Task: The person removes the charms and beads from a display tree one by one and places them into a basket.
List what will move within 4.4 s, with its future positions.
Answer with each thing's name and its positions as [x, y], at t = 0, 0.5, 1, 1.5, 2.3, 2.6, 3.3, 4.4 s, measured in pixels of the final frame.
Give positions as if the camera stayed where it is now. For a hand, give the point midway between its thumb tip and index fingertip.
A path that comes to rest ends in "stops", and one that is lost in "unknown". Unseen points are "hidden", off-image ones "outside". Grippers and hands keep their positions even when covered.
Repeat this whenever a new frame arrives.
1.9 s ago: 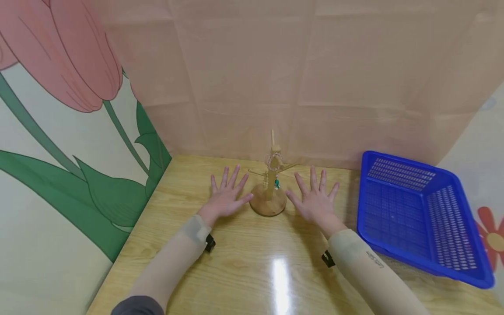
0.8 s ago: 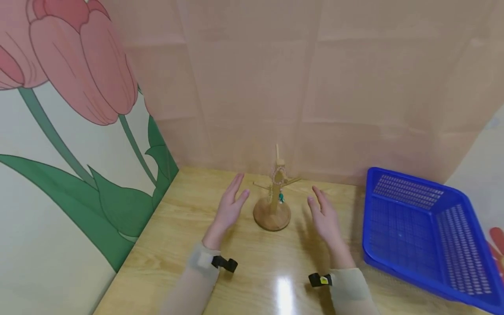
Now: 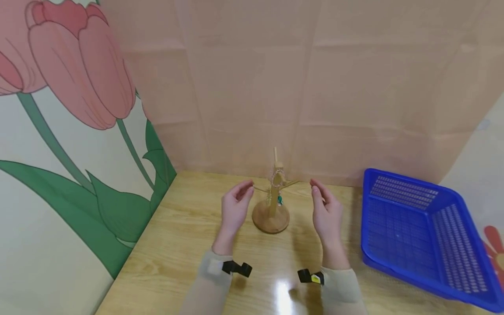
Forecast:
right hand: [323, 183] [310, 180] [300, 179] [294, 174] [293, 173] [293, 173] [293, 174] [298, 177]

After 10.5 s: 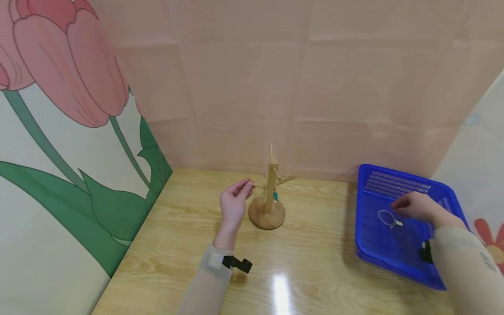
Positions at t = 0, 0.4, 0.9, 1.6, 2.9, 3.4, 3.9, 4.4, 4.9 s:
right hand: [405, 210] [407, 210] [406, 207] [404, 198] [356, 179] [335, 177] [315, 184] [296, 196] [287, 192]

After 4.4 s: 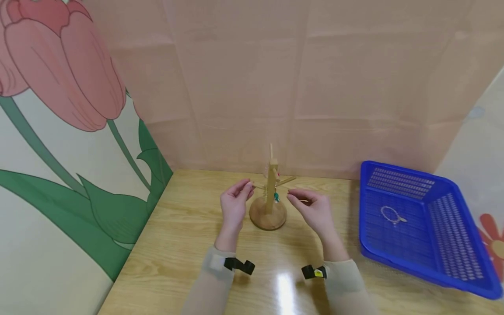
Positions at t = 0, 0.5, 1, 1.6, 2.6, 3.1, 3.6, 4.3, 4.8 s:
green charm keychain: [276, 197] [276, 197] [276, 194] [275, 195] [278, 195] [285, 193] [296, 190] [303, 185] [309, 179]
right hand: [298, 194] [288, 191] [286, 192] [284, 192] [289, 190] [298, 187] [309, 184] [317, 179] [326, 171]

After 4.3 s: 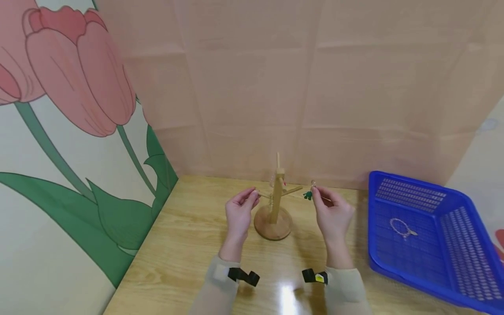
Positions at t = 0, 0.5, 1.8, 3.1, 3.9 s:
green charm keychain: [310, 193] [316, 188] [336, 176] [389, 188] [389, 209]
right hand: [324, 188] [334, 180] [355, 166] [409, 179] [409, 202]

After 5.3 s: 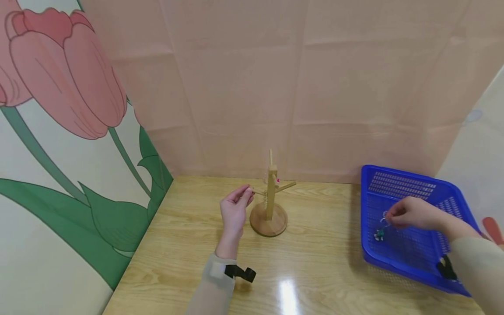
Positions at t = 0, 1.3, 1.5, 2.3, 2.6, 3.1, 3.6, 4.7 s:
green charm keychain: [380, 233] [373, 225] stops
right hand: [398, 221] [393, 214] [394, 212] [386, 195] [378, 190] [357, 190] [331, 191] [306, 188]

